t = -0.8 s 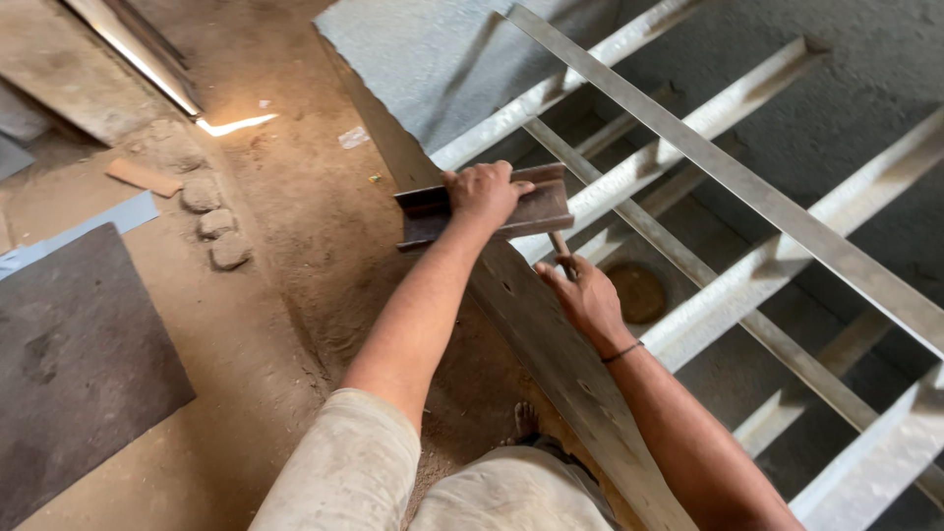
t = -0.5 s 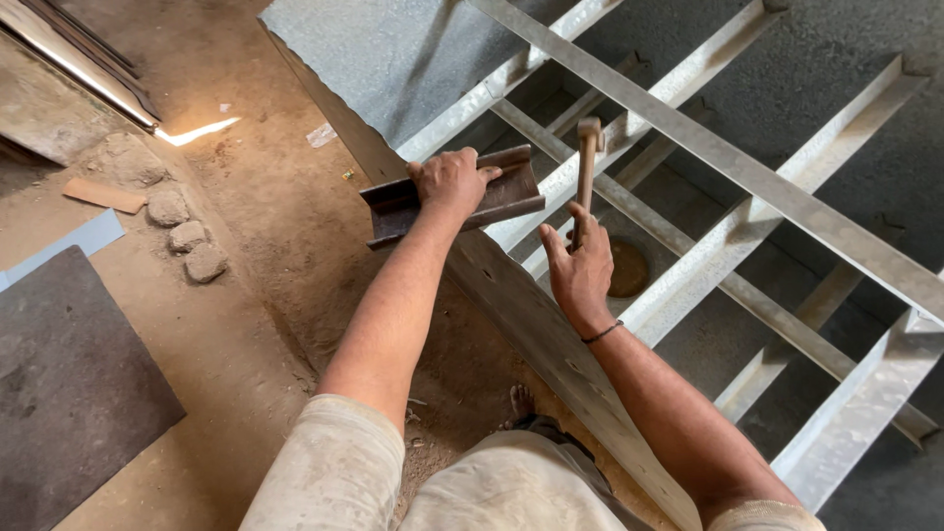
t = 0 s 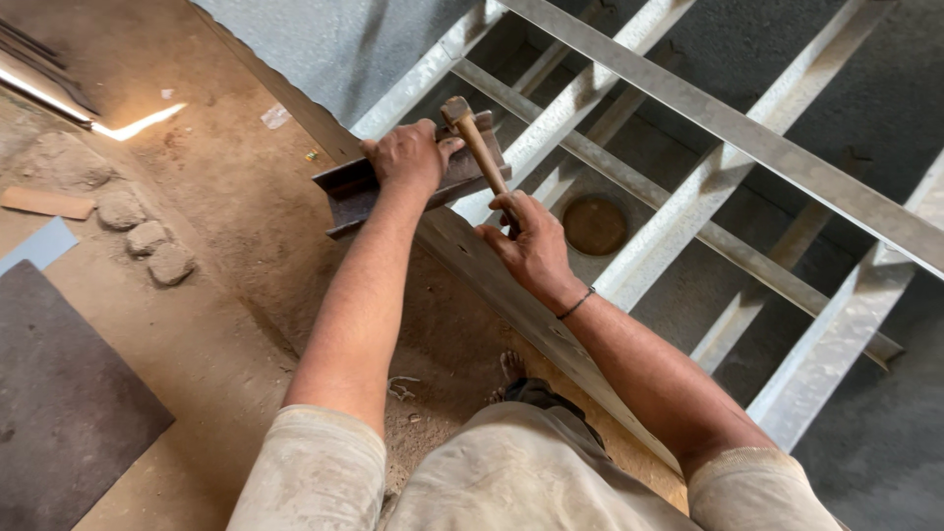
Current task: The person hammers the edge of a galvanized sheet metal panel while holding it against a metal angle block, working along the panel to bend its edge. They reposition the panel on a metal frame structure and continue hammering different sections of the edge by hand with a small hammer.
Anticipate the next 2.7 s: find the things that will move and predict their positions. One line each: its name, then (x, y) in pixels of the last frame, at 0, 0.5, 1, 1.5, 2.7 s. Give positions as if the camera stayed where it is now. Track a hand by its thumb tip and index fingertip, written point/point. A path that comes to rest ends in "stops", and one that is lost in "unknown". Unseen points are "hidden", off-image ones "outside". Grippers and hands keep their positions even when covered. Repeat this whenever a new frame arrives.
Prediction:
dark steel channel block: (413, 177) (402, 176) (367, 174) (347, 173) (355, 161)
small wooden-handled hammer: (481, 155) (469, 159) (429, 159) (404, 155) (397, 152)
left hand: (462, 143)/(430, 146) (448, 146)/(420, 155) (416, 140)/(386, 142) (406, 136)/(358, 146) (396, 116)/(373, 129)
right hand: (476, 231)/(493, 208) (471, 246)/(474, 221) (452, 231)/(446, 227) (432, 227)/(428, 227) (431, 226)/(423, 214)

